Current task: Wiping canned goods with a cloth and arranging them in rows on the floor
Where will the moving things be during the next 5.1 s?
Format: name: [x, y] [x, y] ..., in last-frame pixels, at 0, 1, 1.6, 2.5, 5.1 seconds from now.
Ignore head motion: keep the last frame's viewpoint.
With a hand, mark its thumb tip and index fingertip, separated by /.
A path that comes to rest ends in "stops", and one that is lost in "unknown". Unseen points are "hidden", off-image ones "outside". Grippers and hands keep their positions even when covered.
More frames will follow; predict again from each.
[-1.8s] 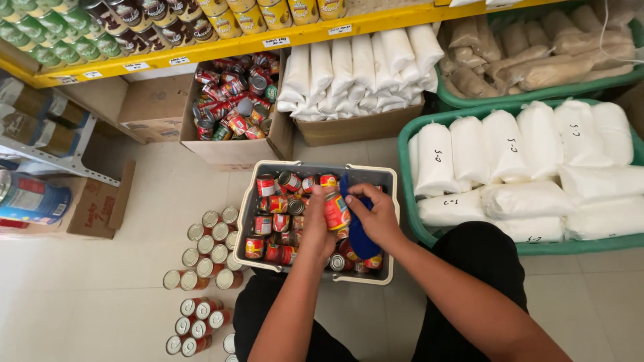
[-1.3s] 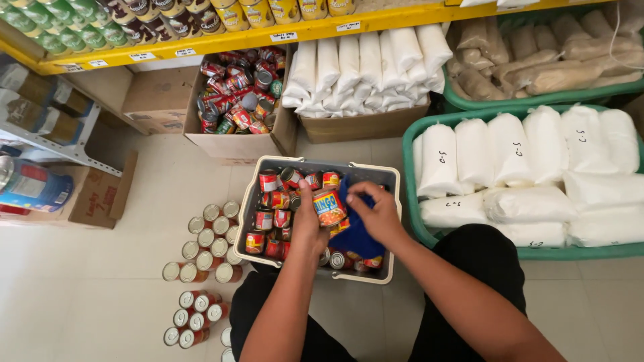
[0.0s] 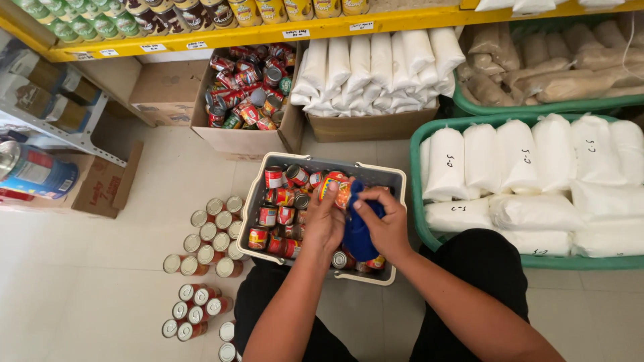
blue cloth: [360, 229] [389, 207] [362, 207] [364, 227] [400, 201]
red and yellow labeled can: [335, 192] [333, 195] [343, 208] [347, 214] outside
left hand: [333, 185]/[329, 184] [359, 207]/[339, 176] [348, 221]/[350, 185] [348, 228]/[350, 184] outside
right hand: [354, 203]/[356, 199] [379, 187]/[376, 184] [354, 213]/[353, 210] [353, 207]/[352, 206] [393, 168]/[393, 163]

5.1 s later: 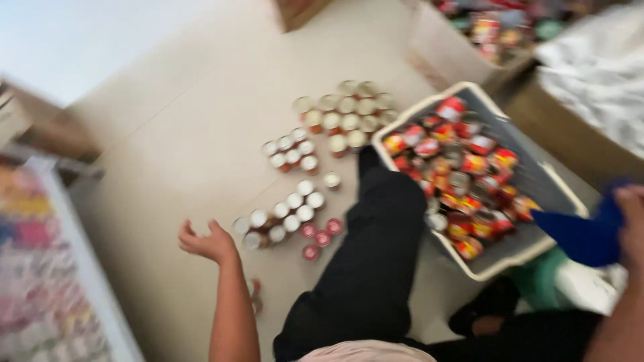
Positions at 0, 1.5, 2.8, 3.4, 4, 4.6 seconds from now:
blue cloth: [586, 233] outside [598, 220] [577, 229] [595, 215] [570, 215]
red and yellow labeled can: hidden hidden [553, 171] [561, 180] [543, 182] [539, 183]
left hand: [214, 224]/[191, 222] [480, 179]/[495, 149] [543, 197]/[569, 163] [540, 197]/[587, 172] [530, 199]/[570, 175] [520, 192]/[564, 175]
right hand: [625, 199]/[631, 194] outside [600, 188]/[605, 185] [579, 197]/[579, 194] [560, 198]/[562, 200] [545, 202]/[546, 200]

